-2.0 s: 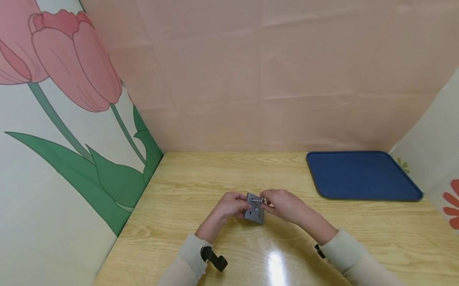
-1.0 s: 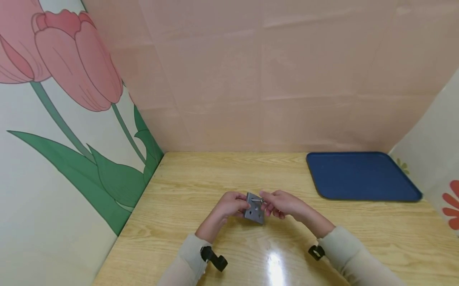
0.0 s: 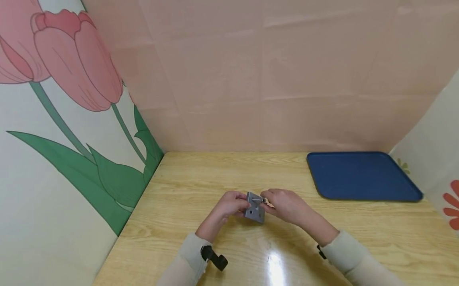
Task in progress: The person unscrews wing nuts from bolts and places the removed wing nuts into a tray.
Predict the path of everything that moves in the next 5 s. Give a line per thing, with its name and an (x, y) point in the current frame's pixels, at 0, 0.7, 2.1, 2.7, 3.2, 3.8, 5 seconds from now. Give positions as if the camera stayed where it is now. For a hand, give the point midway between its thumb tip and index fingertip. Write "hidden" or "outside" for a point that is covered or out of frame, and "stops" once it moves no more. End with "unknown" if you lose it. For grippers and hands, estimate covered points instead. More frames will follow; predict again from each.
small metal wing nut: (265, 200) (265, 200) (265, 200) (268, 196) (268, 196) (268, 195) (286, 185)
right hand: (270, 203) (271, 202) (272, 195) (274, 198) (274, 199) (275, 198) (294, 186)

